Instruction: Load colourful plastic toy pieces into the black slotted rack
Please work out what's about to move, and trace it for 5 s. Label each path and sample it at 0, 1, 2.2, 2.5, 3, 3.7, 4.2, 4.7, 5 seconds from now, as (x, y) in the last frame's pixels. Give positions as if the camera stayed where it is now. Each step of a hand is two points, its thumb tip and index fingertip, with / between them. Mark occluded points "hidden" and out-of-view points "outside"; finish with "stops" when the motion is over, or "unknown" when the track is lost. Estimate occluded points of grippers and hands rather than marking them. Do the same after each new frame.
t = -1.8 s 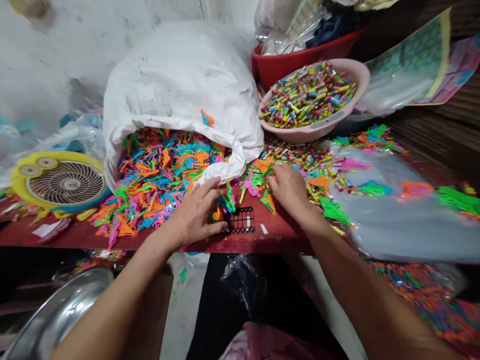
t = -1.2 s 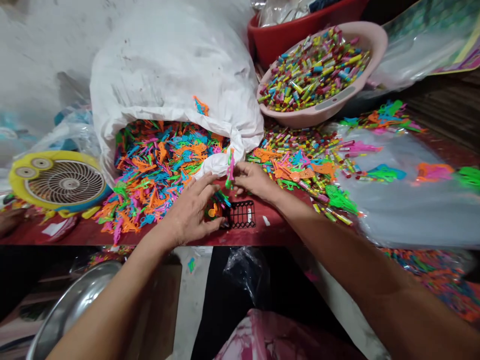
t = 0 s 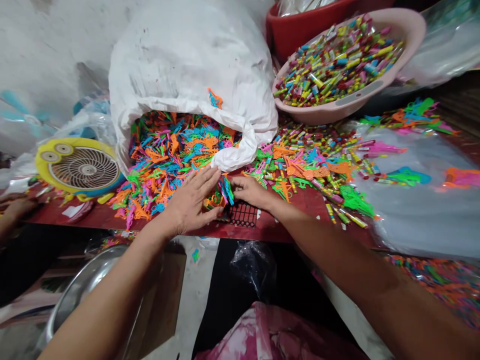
black slotted rack: (239, 214) (236, 223) (229, 225) (228, 226) (233, 222) (240, 222) (234, 224) (231, 223) (230, 223)
small bunch of green, pink and blue toy pieces: (227, 190) (232, 197) (227, 195) (223, 198) (223, 194) (223, 193) (219, 196) stops
left hand: (222, 207)/(224, 172) (214, 218)/(230, 188) unknown
right hand: (230, 197)/(229, 194) (235, 201)/(229, 199) (232, 183)/(231, 191) (232, 178)/(232, 187) (267, 154)/(272, 163) (230, 204)/(223, 195) (226, 206)/(220, 192) (222, 211)/(220, 191) (220, 205)/(222, 192)

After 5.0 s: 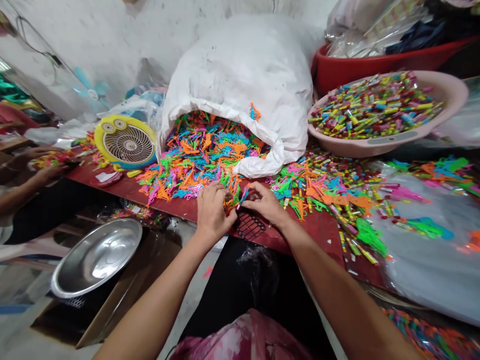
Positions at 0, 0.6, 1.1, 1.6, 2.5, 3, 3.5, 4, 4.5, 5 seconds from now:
black slotted rack: (247, 223) (245, 225) (247, 222) (235, 211) (250, 211) (258, 206) (261, 206) (258, 209) (249, 208) (251, 214)
left hand: (232, 209)/(231, 197) (237, 204)/(234, 198) (242, 206)/(231, 188) (228, 187)/(227, 175) (247, 187)/(240, 172) (241, 199)/(248, 190) (236, 206)/(251, 193) (234, 207)/(250, 193) (237, 213)/(245, 193) (235, 211)/(245, 188)
right hand: (241, 204)/(245, 194) (239, 203)/(243, 196) (259, 207)/(256, 189) (240, 217)/(243, 196) (287, 201)/(293, 201) (294, 204)/(294, 203) (297, 207)/(294, 204) (281, 203)/(277, 203) (241, 220)/(243, 223) (288, 193)/(290, 199)

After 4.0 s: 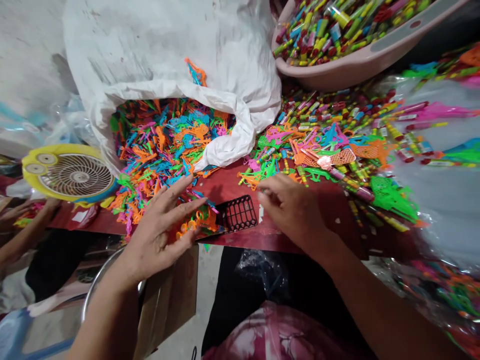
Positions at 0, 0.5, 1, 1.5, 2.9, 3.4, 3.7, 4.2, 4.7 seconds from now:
black slotted rack: (229, 217) (222, 215) (223, 225) (224, 230) (203, 233) (203, 235) (204, 234) (206, 234) (216, 230)
pink and blue toy pieces: hidden hidden hidden hidden (200, 193) (198, 193) (200, 196) (191, 193) (257, 171)
left hand: (197, 227)/(210, 201) (205, 229)/(210, 199) (201, 229)/(204, 194) (198, 231)/(198, 185) (194, 228)/(189, 184) stops
right hand: (260, 195)/(257, 195) (217, 231)/(221, 235) (266, 177)/(273, 182) (296, 170)/(297, 171) (198, 197)/(200, 197) (197, 194)/(198, 195) (198, 193)/(197, 193) (190, 174)/(186, 174) (263, 157)/(261, 160)

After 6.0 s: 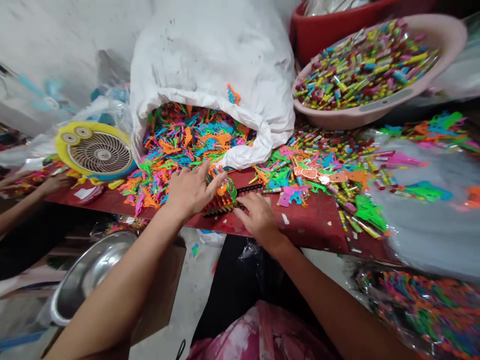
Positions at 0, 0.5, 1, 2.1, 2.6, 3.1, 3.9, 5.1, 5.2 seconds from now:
black slotted rack: (234, 200) (233, 200) (239, 196) (239, 208) (228, 209) (225, 213) (221, 215) (217, 219) (217, 219)
pink and blue toy pieces: (291, 195) (291, 195) (291, 195) (291, 195) (291, 195) (291, 195) (291, 195) (240, 206) (237, 206)
left hand: (226, 176)/(213, 160) (221, 177)/(224, 161) (224, 176)/(225, 160) (216, 203)/(230, 180) (201, 199)/(227, 182) (195, 222)/(194, 215) (204, 229)/(210, 214) stops
right hand: (237, 208)/(237, 204) (237, 205)/(235, 205) (237, 206)/(235, 207) (282, 192)/(282, 194) (277, 200)/(276, 205) (265, 186)/(259, 176) (265, 200)/(259, 200) (233, 219)/(238, 212) (230, 219)/(235, 212)

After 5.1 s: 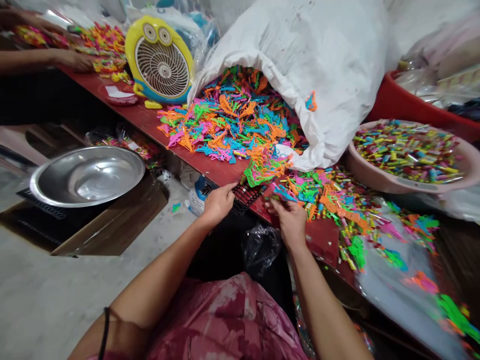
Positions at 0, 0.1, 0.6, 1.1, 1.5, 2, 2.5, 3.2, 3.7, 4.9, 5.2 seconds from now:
black slotted rack: (247, 192) (247, 192) (248, 191) (249, 190) (253, 193) (263, 201) (262, 200) (265, 201) (267, 198) (270, 197) (271, 197)
pink and blue toy pieces: (282, 193) (279, 192) (274, 191) (277, 191) (292, 204) (288, 192) (290, 192) (267, 206) (270, 207) (276, 216) (276, 209)
left hand: (230, 192)/(236, 184) (230, 193)/(237, 184) (230, 192)/(236, 185) (230, 191)/(232, 183) (238, 202)/(234, 199) (252, 210)/(247, 219) (248, 209)/(244, 216) (266, 209)/(259, 222) (268, 209)/(263, 224) (279, 210)/(274, 221) (279, 209)/(278, 217)
right hand: (272, 199)/(273, 197) (268, 197)/(269, 195) (260, 194)/(261, 193) (267, 199)/(269, 197) (278, 207)/(280, 204) (281, 196)/(281, 201) (276, 198)/(278, 207) (264, 229)/(259, 222) (265, 224)/(261, 220) (269, 229)/(266, 223) (274, 226)/(268, 221)

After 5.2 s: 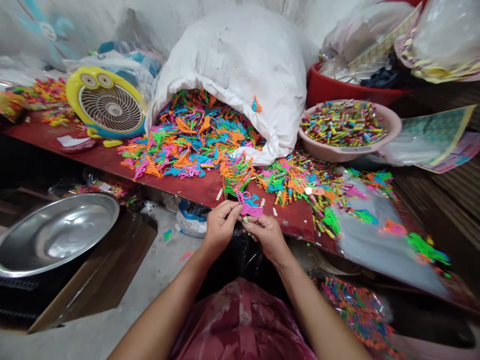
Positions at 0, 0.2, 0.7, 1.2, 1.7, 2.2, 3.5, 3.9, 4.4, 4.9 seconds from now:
pink and blue toy pieces: (250, 206) (252, 205) (258, 204) (256, 196) (253, 192) (252, 190) (258, 190) (250, 189) (247, 193) (240, 191)
left hand: (242, 206)/(245, 213) (244, 208)/(248, 207) (253, 212)/(256, 203) (247, 206)/(249, 200) (245, 203)/(247, 199) (247, 205)/(248, 203) (225, 201)/(226, 186) stops
right hand: (244, 222)/(240, 220) (243, 220)/(241, 216) (262, 208)/(262, 194) (259, 195)/(260, 191) (256, 195)/(257, 185) (252, 200)/(255, 190) (253, 196)/(256, 191) (246, 196)/(248, 193) (246, 197)/(246, 195) (243, 195)/(244, 197)

